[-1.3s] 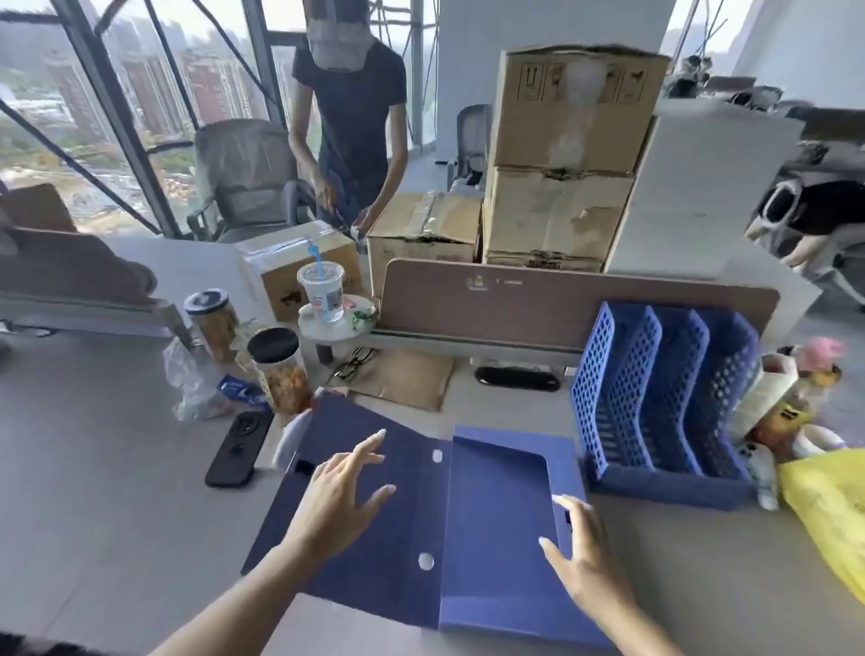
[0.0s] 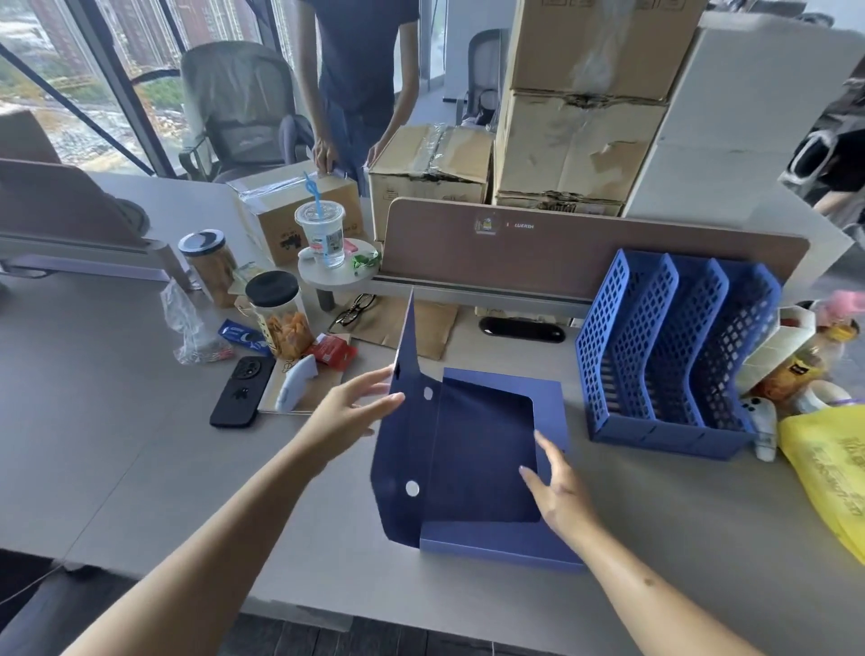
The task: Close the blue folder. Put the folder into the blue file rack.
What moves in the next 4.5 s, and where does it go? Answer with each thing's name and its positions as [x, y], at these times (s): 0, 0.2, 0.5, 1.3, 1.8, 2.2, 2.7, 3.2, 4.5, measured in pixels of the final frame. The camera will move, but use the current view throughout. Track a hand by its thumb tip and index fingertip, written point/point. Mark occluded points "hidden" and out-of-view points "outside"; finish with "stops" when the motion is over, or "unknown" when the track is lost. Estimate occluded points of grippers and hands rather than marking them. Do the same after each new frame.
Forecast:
blue box folder: [473, 463] [481, 459] [485, 447] [509, 457] [515, 466] [515, 466] [515, 465] [515, 436] [744, 304]
left hand: [405, 396]/[401, 369] [445, 398]/[448, 383] [487, 434]/[475, 405] [512, 477]/[443, 426] [518, 486]/[452, 428] [519, 487]/[458, 423] [520, 485]/[459, 423] [511, 466]/[458, 403] [777, 255]/[704, 223]
right hand: [521, 467]/[534, 431] [512, 430]/[513, 387] [519, 417]/[520, 382] [580, 486]/[575, 460] [586, 500]/[582, 475] [579, 461]/[573, 480] [575, 460]/[578, 489] [571, 429]/[581, 414] [754, 328]/[850, 277]

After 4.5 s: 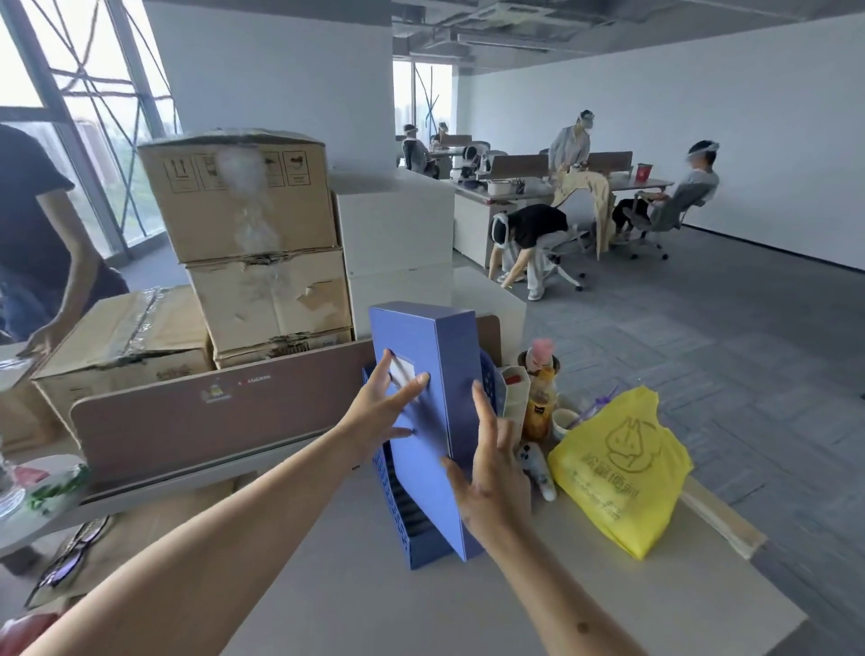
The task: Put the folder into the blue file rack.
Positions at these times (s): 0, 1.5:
blue box folder: [430, 422] [413, 435]
left hand: [433, 374]/[392, 346] [419, 463]/[389, 403]
right hand: [436, 449]/[477, 383] [415, 526]/[444, 473]

